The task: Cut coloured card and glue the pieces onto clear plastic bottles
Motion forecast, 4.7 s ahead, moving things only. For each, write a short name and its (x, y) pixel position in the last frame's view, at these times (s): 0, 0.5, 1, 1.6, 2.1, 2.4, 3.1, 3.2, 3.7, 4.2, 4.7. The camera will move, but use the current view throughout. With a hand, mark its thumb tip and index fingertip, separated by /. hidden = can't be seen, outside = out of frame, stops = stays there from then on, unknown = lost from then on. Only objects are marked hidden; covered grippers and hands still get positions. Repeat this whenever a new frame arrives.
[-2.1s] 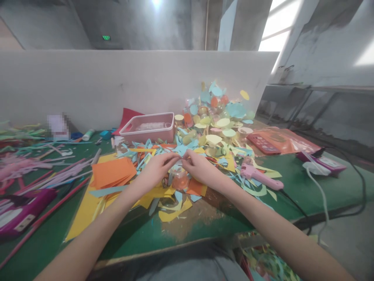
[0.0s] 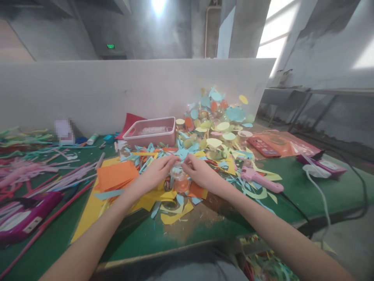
orange card sheet: (117, 175) (117, 175) (117, 175) (115, 172) (103, 167) (96, 165) (162, 147) (166, 145) (171, 151) (169, 148) (173, 148)
left hand: (176, 159)/(179, 164) (141, 134)/(146, 134) (118, 172)/(108, 159) (101, 163)/(100, 154) (94, 157)/(89, 146) (83, 157)/(82, 148) (158, 132)/(157, 126) (162, 131)/(160, 124) (170, 148)/(165, 140) (170, 149)/(168, 140) (175, 146)/(175, 143)
right hand: (182, 165)/(187, 169) (186, 154)/(191, 166) (193, 150)/(194, 158) (192, 152)/(194, 158) (193, 150)/(195, 158) (194, 149)/(195, 157) (177, 154)/(168, 150) (179, 153)/(172, 151) (179, 152)/(176, 150) (175, 157)/(174, 158) (179, 149)/(181, 150)

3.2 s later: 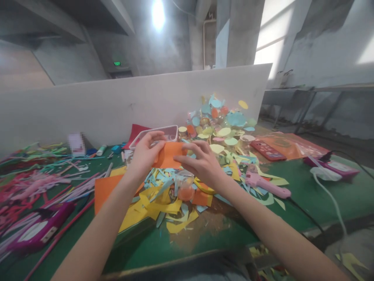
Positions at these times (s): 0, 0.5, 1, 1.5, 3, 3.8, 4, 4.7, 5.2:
orange card sheet: (169, 155) (175, 159) (173, 157) (176, 157) (178, 159) (180, 153) (180, 152) (182, 145) (181, 145)
left hand: (165, 141)/(163, 134) (173, 156)/(168, 148) (173, 157)/(172, 148) (178, 154)/(178, 151) (176, 158)/(177, 158) (178, 160)/(176, 163) (176, 159)/(175, 162) (179, 154)/(177, 157) (177, 154)/(175, 157)
right hand: (182, 161)/(176, 159) (183, 159)/(179, 157) (179, 165)/(178, 165) (182, 157)/(184, 158) (182, 156)/(186, 161) (188, 149)/(192, 155) (188, 148)/(192, 150) (179, 156)/(178, 159) (201, 136)/(198, 146)

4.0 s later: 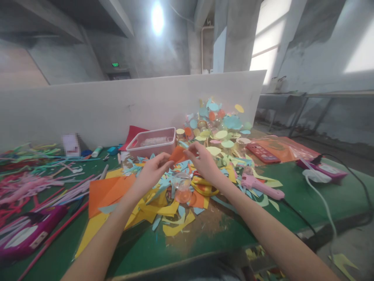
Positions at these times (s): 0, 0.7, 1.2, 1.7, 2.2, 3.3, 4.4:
orange card sheet: (178, 155) (181, 147) (179, 147) (178, 148) (176, 155) (171, 158) (174, 158)
left hand: (174, 161)/(172, 164) (177, 156)/(175, 159) (175, 156)/(172, 160) (174, 158)/(173, 158) (172, 155)/(171, 155) stops
right hand: (185, 150)/(189, 152) (176, 159)/(175, 161) (198, 138)/(195, 149) (182, 151)/(182, 156) (181, 155)/(180, 159) (180, 161)/(170, 155) (178, 160)/(182, 166)

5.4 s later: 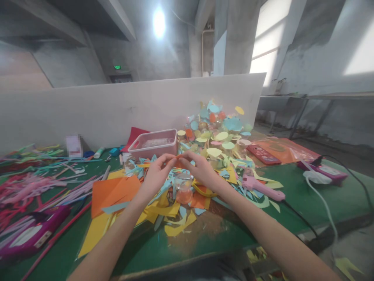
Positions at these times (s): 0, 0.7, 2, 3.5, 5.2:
orange card sheet: (178, 161) (181, 161) (177, 156) (149, 147) (183, 165)
yellow-handled scissors: (200, 187) (200, 187) (200, 187) (189, 169) hidden
clear plastic bottle with orange disc: (184, 191) (184, 191) (184, 191) (184, 191) (189, 206)
left hand: (177, 159)/(178, 161) (178, 161)/(179, 161) (178, 162)/(176, 164) (155, 152)/(153, 152) (187, 173)/(185, 170)
right hand: (181, 160)/(178, 162) (183, 156)/(183, 162) (183, 157)/(182, 163) (187, 168)/(194, 170) unknown

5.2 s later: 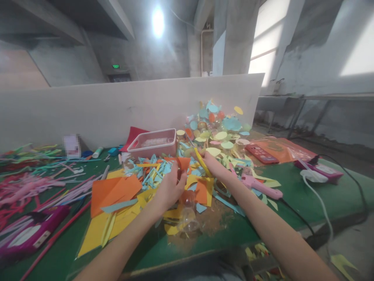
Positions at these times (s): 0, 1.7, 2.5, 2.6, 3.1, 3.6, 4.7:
orange card sheet: (183, 164) (175, 157) (158, 148) (158, 147) (154, 148) (156, 146) (181, 154)
yellow-handled scissors: hidden hidden (189, 164) (188, 164) (189, 164) (193, 166) (197, 182)
clear plastic bottle with orange disc: (188, 205) (182, 194) stops
left hand: (186, 172)/(185, 170) (178, 164)/(174, 166) (165, 151)/(160, 155) (165, 151)/(161, 155) (161, 152)/(158, 156) (163, 152)/(159, 156) (181, 164)/(179, 164)

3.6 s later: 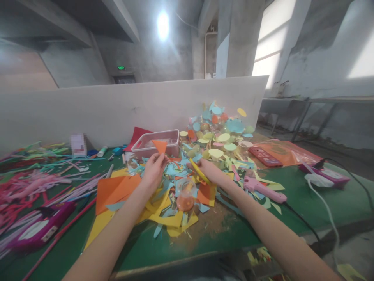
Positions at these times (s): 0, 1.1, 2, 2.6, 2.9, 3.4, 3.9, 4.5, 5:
orange card sheet: (160, 146) (184, 154) (185, 158) (183, 162) (184, 164) (185, 163) (184, 165) (184, 157) (171, 152)
yellow-handled scissors: (196, 167) (199, 182) stops
left hand: (167, 152)/(162, 156) (184, 164)/(182, 164) (185, 166)/(183, 168) (184, 164)/(184, 161) (185, 166)/(186, 164) (183, 165)/(187, 162) (180, 163)/(180, 163) (183, 164)/(181, 164) (174, 158)/(171, 159)
right hand: (186, 166)/(197, 171) (186, 156)/(184, 161) (188, 155)/(186, 163) (186, 164)/(186, 168) (186, 165)/(188, 170) (187, 163)/(189, 168) (187, 163)/(187, 167) (189, 157)/(187, 163) (194, 180)/(200, 174)

